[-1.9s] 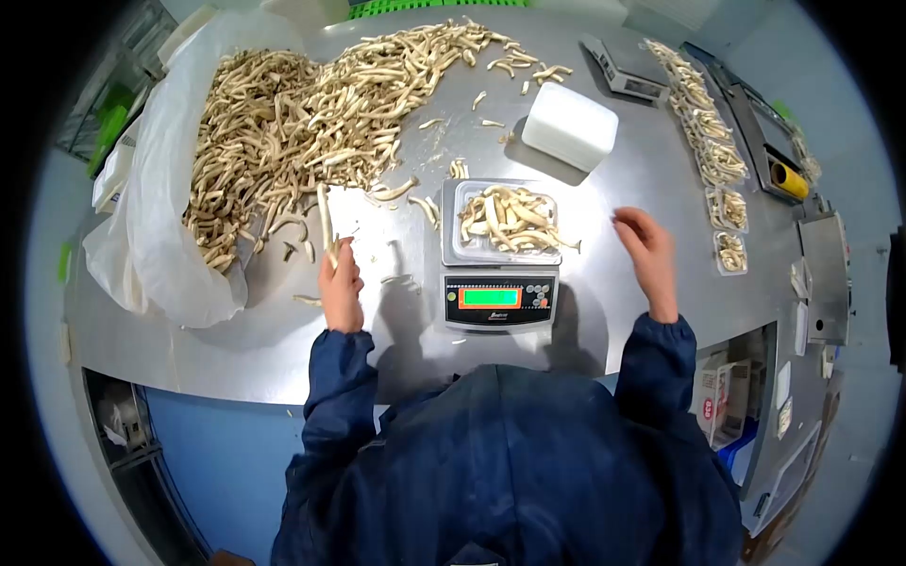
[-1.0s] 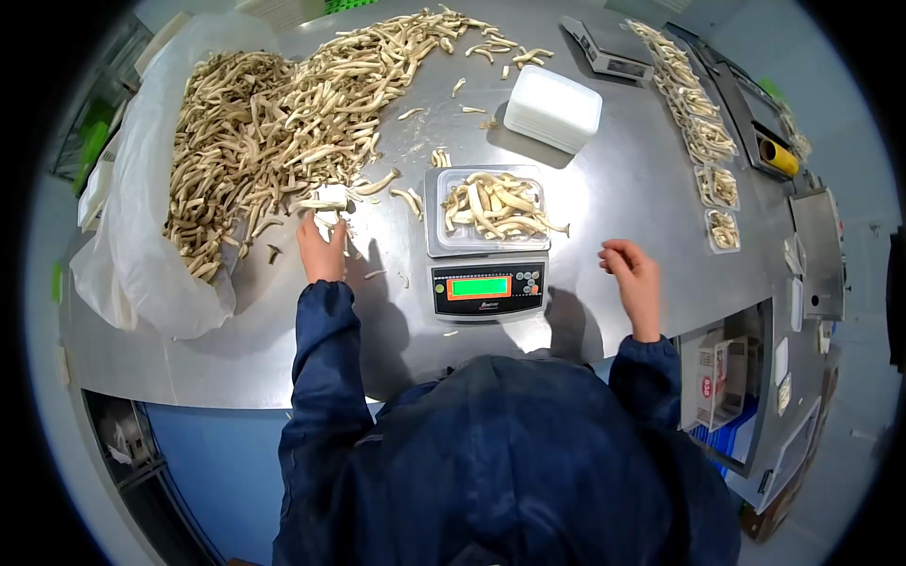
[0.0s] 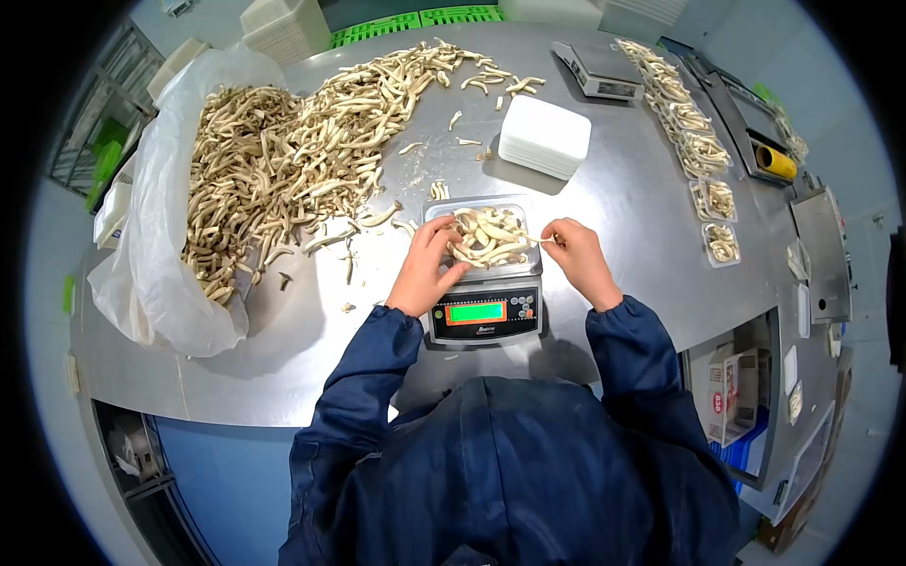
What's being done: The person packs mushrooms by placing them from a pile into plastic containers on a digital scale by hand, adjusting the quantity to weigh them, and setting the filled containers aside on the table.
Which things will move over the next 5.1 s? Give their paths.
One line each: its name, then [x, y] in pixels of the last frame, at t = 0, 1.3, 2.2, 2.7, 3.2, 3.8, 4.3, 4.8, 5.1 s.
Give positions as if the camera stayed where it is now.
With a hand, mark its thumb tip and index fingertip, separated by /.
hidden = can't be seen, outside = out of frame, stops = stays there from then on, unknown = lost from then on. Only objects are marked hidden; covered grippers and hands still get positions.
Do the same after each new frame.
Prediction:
thin mushroom with small cap: [539, 241] [483, 202] hidden hidden hidden hidden hidden hidden hidden
left hand: [464, 264]/[459, 242] [460, 239]/[441, 198] [468, 281]/[441, 220] unknown
right hand: [545, 244]/[548, 238] [507, 196]/[502, 193] [519, 241]/[519, 232] [520, 268]/[518, 253] [510, 247]/[505, 236] [476, 265]/[472, 217] [481, 227]/[482, 200] [489, 227]/[492, 201] [508, 204]/[505, 192]

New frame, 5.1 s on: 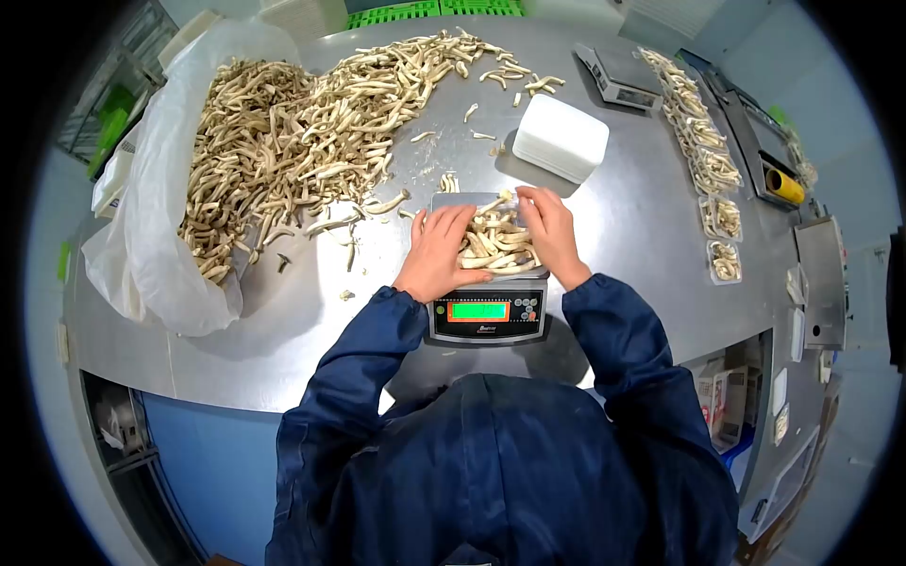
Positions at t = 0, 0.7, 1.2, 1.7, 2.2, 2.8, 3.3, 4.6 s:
right hand: [523, 204]/[520, 192] [509, 200]/[504, 196] [519, 219]/[512, 210] [521, 229]/[518, 223] [522, 226]/[523, 220] [543, 281]/[544, 264] [530, 271]/[528, 266] [494, 261]/[503, 255]

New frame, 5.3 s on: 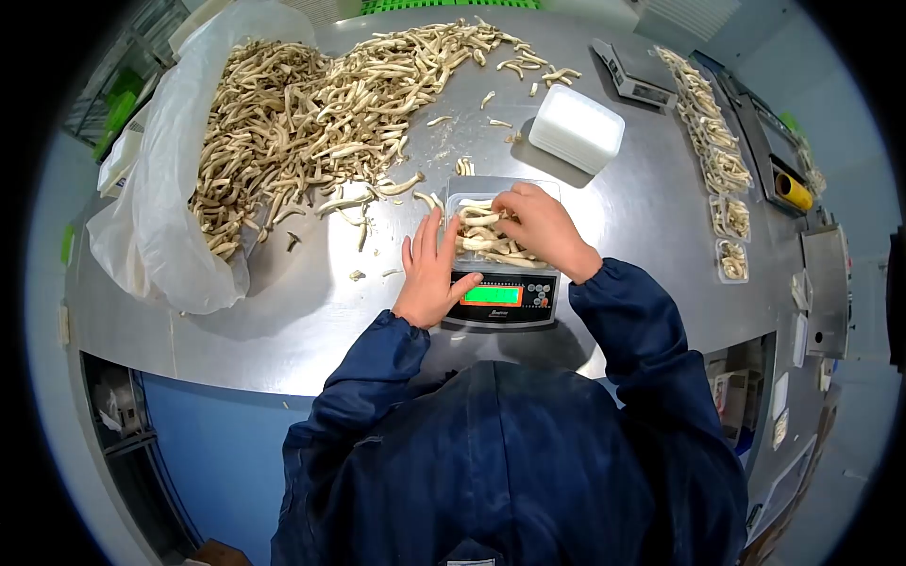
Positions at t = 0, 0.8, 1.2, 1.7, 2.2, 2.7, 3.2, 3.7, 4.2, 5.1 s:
clear plastic tray of mushrooms: [501, 232] [514, 234] [516, 232] [511, 237] [507, 236] [610, 222] [744, 266] [733, 261] stops
left hand: [481, 277]/[454, 218] [506, 281]/[482, 206] [501, 279]/[485, 201] [512, 271]/[497, 200] [371, 297]/[358, 270] [390, 287]/[385, 259] [374, 271]/[365, 246] [366, 274]/[357, 247] [367, 281]/[350, 251] unknown
right hand: [502, 219]/[502, 208] [549, 271]/[551, 262] [547, 262]/[549, 246] [517, 240]/[533, 198] [552, 205]/[547, 204] [655, 243]/[652, 244] [740, 293]/[742, 293] [732, 281]/[730, 280] [627, 146]/[625, 136] [588, 121]/[583, 111]

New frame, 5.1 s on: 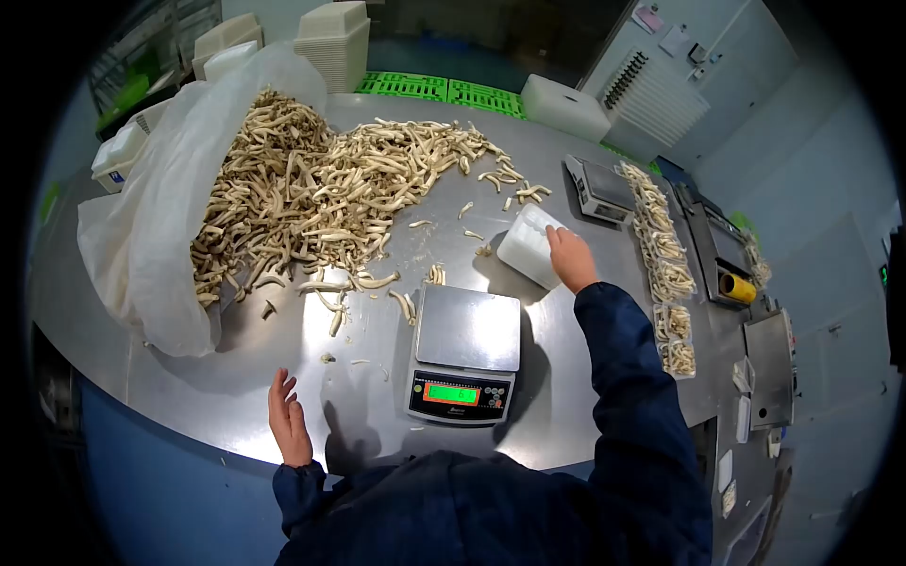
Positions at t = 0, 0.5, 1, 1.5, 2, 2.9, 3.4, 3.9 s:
clear plastic tray: [538, 238] [472, 325] stops
right hand: [554, 245]/[551, 235] [483, 357]/[478, 351] [547, 380]/[546, 375] [554, 403]/[553, 401] [569, 409]/[568, 407] [421, 301]/[412, 291] [376, 224]/[382, 217] [326, 214]/[335, 223]

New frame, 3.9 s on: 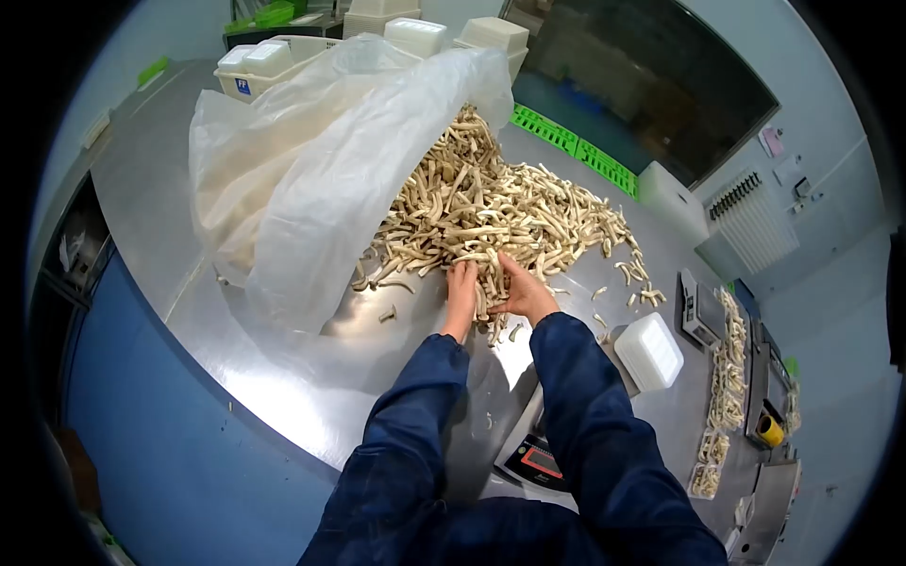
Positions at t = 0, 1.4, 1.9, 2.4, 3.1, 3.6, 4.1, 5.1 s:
handful of pale mushrooms: [490, 287] [540, 268] [631, 388] [620, 423] [632, 432] [632, 432] [632, 432] [613, 421]
large curved mushroom: hidden hidden hidden hidden [650, 435] [642, 470] [637, 456] [638, 462]
left hand: [474, 266]/[471, 257] [457, 268]/[464, 273] [548, 307]/[574, 321] [586, 365]/[581, 336] [607, 379]/[615, 362] [598, 419]/[599, 403] [512, 410]/[507, 378] [582, 419]/[593, 373]
right hand: [498, 251]/[492, 259] [542, 241]/[535, 239] [609, 396]/[596, 373] [610, 418]/[604, 382] [661, 446]/[655, 435] [616, 462]/[618, 451] [625, 436]/[626, 424] [628, 418]/[627, 405]

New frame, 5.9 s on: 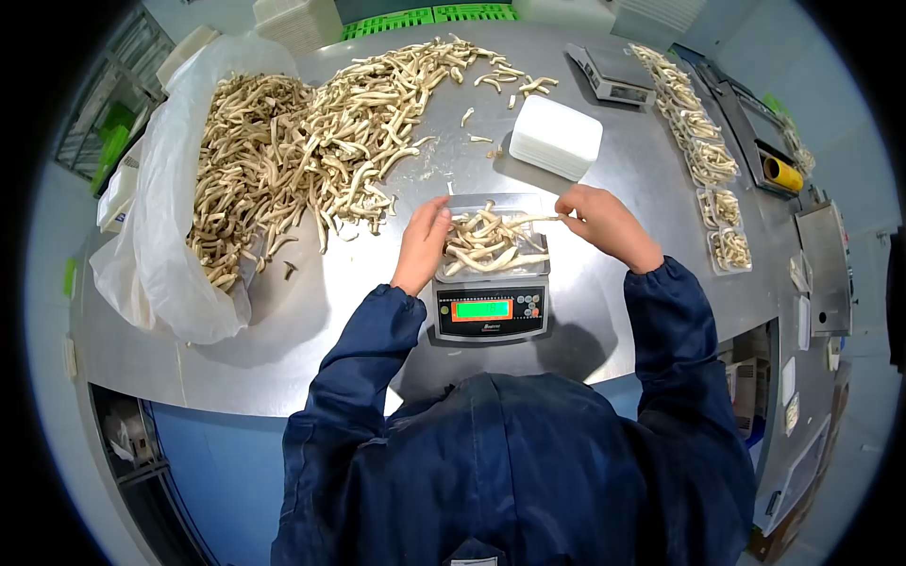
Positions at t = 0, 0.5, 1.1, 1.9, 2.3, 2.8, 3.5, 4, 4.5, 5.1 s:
left hand: [445, 212]/[446, 199] [411, 227]/[418, 208] [486, 279]/[457, 216] [480, 275]/[454, 212] [479, 278]/[455, 212] [463, 285]/[438, 213] [479, 271]/[461, 200] [482, 275]/[463, 204] stops
right hand: [568, 218]/[565, 212] [551, 243]/[553, 235] [547, 229]/[548, 222] [528, 234]/[525, 226] [517, 266]/[512, 260] [544, 273]/[534, 265] [536, 271]/[539, 265] [529, 226]/[530, 221] [495, 220]/[498, 199] [485, 248]/[471, 212]

